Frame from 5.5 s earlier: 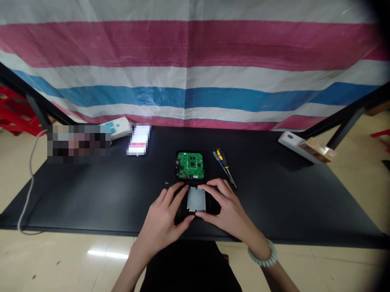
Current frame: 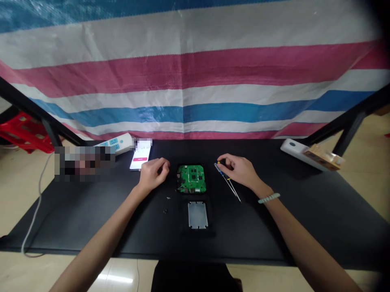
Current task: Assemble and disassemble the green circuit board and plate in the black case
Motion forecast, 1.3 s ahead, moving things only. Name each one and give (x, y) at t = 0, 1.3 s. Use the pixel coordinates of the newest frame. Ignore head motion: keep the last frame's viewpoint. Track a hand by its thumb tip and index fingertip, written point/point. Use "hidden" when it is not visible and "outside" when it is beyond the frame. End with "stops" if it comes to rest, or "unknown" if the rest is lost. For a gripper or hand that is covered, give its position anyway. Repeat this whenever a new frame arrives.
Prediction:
yellow and black screwdriver: (227, 178) (194, 192)
right hand: (219, 164)/(218, 160) (202, 184)/(196, 184)

